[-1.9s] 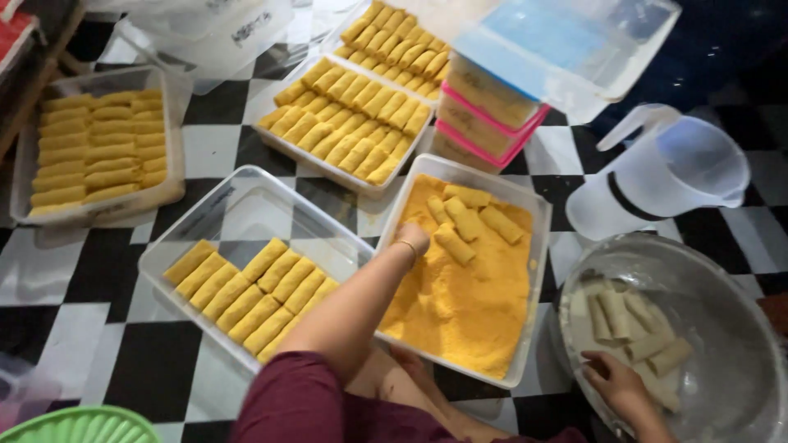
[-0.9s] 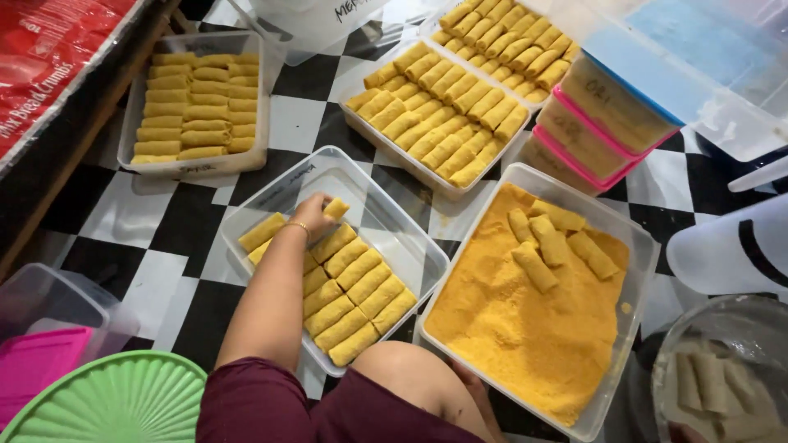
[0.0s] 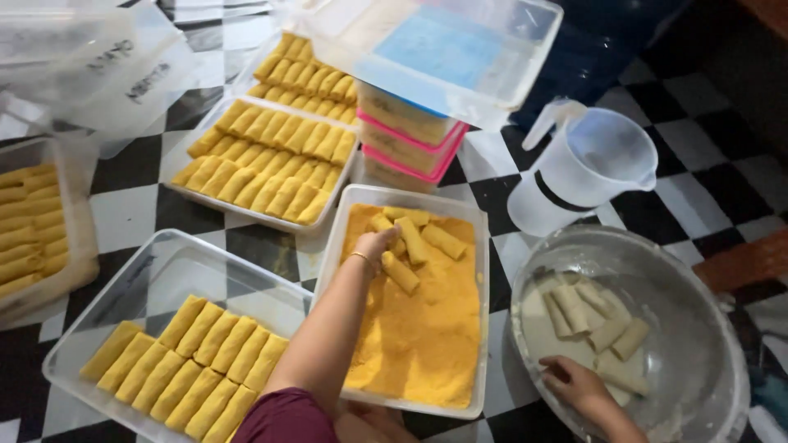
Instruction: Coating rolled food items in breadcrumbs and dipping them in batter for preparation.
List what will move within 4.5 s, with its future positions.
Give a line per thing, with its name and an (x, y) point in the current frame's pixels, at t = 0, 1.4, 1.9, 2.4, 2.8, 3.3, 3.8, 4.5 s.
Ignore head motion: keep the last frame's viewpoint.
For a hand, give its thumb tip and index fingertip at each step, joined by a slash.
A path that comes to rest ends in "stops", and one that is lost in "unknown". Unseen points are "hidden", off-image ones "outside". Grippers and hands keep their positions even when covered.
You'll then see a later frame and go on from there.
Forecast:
breaded roll: (385, 229) (184, 266) (183, 300) (183, 300) (189, 318) (167, 315) stops
breaded roll: (412, 241) (193, 275) (176, 280) (170, 287) (164, 301) (150, 307) stops
breaded roll: (399, 272) (399, 272) (399, 272) (399, 272) (399, 272) (399, 272) (399, 272) (423, 299)
left hand: (395, 228)/(394, 240) (200, 289)/(186, 267) (179, 288)/(174, 282) (170, 297)/(163, 288) (191, 301)/(188, 297) (265, 322)/(261, 304) (352, 261)/(352, 264) (428, 299)/(430, 279)

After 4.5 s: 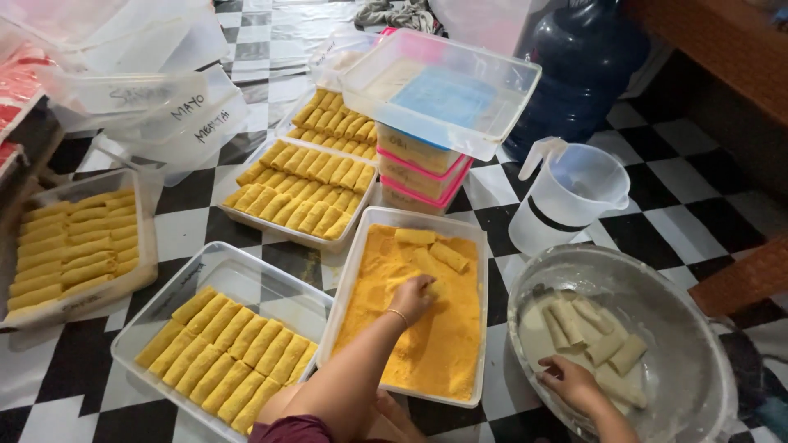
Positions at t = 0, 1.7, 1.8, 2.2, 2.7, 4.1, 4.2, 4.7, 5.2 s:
breaded roll: (425, 295) hidden hidden (302, 294) (325, 307) (319, 317) stops
breaded roll: hidden hidden hidden hidden hidden (427, 260) (417, 250) (326, 266) (307, 303)
right hand: (541, 378)/(542, 365) (540, 367)/(536, 357) (544, 369)/(539, 359) (556, 377)/(550, 363) (558, 375)/(554, 364) (536, 371)/(530, 361) (536, 372)/(531, 361) (540, 373)/(538, 363) (547, 378)/(543, 369)

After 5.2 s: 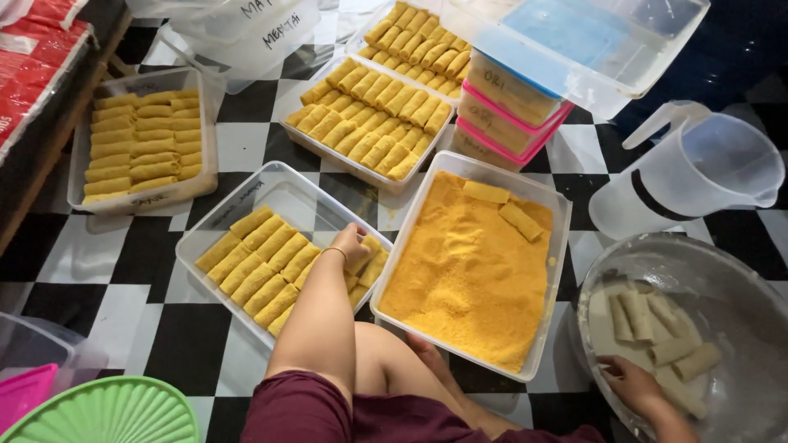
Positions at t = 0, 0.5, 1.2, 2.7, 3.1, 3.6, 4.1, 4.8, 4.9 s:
breaded roll: (486, 192) (486, 192) (493, 198) (469, 223) (346, 206) (352, 231) (343, 218) (345, 234) (346, 238)
breaded roll: (521, 221) (521, 221) (521, 221) (497, 246) (359, 219) (355, 241) (362, 244) stops
left hand: (367, 255)/(364, 237) (366, 254)/(363, 239) (505, 204)/(511, 200) (488, 240)/(490, 233) (357, 224)/(361, 203) (355, 246)/(352, 237) (341, 225)/(345, 213) (348, 232)/(345, 227) (347, 238)/(343, 230)
right hand: (604, 374)/(600, 363) (600, 372)/(597, 360) (596, 376)/(593, 359) (596, 372)/(593, 361) (606, 378)/(597, 364) (612, 387)/(606, 372) (608, 384)/(603, 370) (614, 373)/(612, 364) (637, 355)/(638, 349)

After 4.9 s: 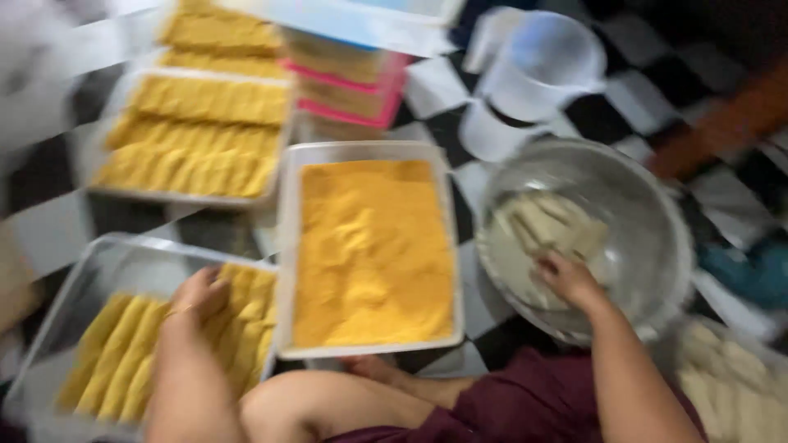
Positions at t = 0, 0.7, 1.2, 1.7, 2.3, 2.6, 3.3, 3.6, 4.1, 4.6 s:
rolled pastry: (522, 233) (517, 233) (506, 268) (521, 250) (538, 231) (436, 272) (401, 284) (402, 283) (404, 263) (363, 206)
rolled pastry: (543, 226) (543, 226) (543, 226) (543, 226) (543, 226) (543, 226) (510, 223) (515, 218) (548, 204) (413, 260)
left hand: (224, 285)/(218, 276) (336, 276)/(319, 249) (379, 263)/(377, 254) (389, 267)/(387, 255) (378, 286)/(370, 268) (402, 274)/(388, 270) (384, 252)/(370, 251) (402, 269)/(391, 262) (407, 274)/(394, 258) (411, 252)/(398, 266)
right hand: (539, 272)/(539, 265) (517, 249)/(524, 226) (511, 273)/(511, 260) (520, 237)/(513, 233) (533, 207)/(529, 202) (444, 283)/(432, 261) (506, 229)/(516, 217) (512, 223)/(522, 208) (539, 196)/(546, 183) (449, 233)/(440, 226)

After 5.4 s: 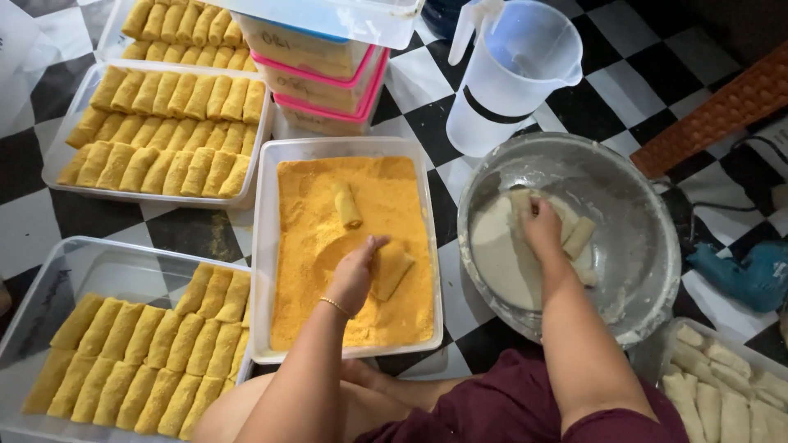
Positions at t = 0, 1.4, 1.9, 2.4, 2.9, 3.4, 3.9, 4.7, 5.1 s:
rolled pastry: (523, 206) (384, 277) (400, 275) (392, 205) stops
rolled pastry: hidden (556, 254) (577, 232) (579, 214) (390, 296) (391, 278) (392, 280) (312, 221) (312, 221)
rolled pastry: (545, 210) (545, 210) (545, 210) (545, 210) (545, 210) (534, 208) (498, 246) (394, 312) (381, 297)
left hand: (375, 239)/(382, 239) (370, 255)/(353, 255) (396, 293)/(392, 271) (377, 285)/(349, 268) (399, 309)/(376, 273) (383, 247)/(379, 252) (397, 283)/(381, 262) (401, 312)/(377, 279) (372, 256)/(349, 257)
right hand: (523, 213)/(529, 202) (558, 232)/(570, 235) (559, 234)/(573, 233) (565, 207)/(595, 192) (489, 209)/(485, 198) (536, 209)/(543, 198) (492, 252)/(493, 245) (517, 221)/(515, 217) (580, 243)/(592, 241)

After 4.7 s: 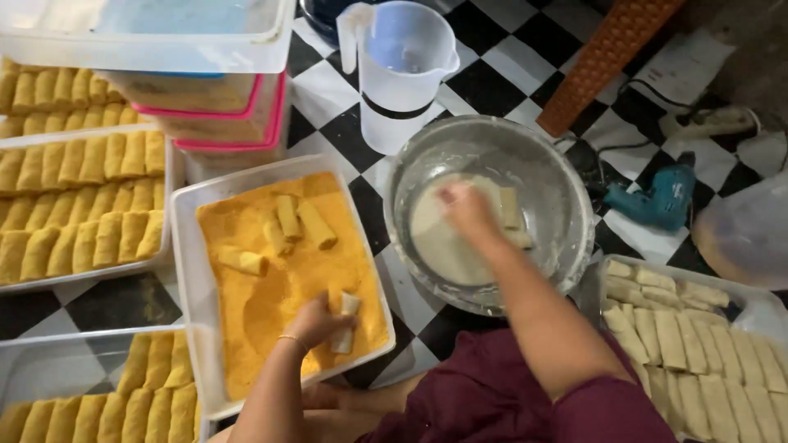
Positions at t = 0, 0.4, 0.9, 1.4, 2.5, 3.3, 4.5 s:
rolled pastry: (346, 322) (332, 312) (338, 298) (285, 225) stops
rolled pastry: (508, 207) (509, 201) (486, 183) (491, 176) (354, 299) (320, 292) (320, 292)
rolled pastry: (517, 239) (517, 239) (517, 239) (517, 239) (517, 239) (498, 243) (408, 231)
left hand: (351, 321)/(323, 295) (312, 274)/(292, 281) (337, 301)/(325, 285) (341, 289)/(325, 289) (321, 276)/(315, 295) (296, 268)/(289, 278) (327, 304)/(310, 309)
right hand: (441, 203)/(439, 200) (511, 208)/(521, 203) (489, 175)/(484, 173) (495, 159)/(483, 165) (360, 288)/(348, 276) (502, 250)/(501, 234) (413, 243)/(416, 219)

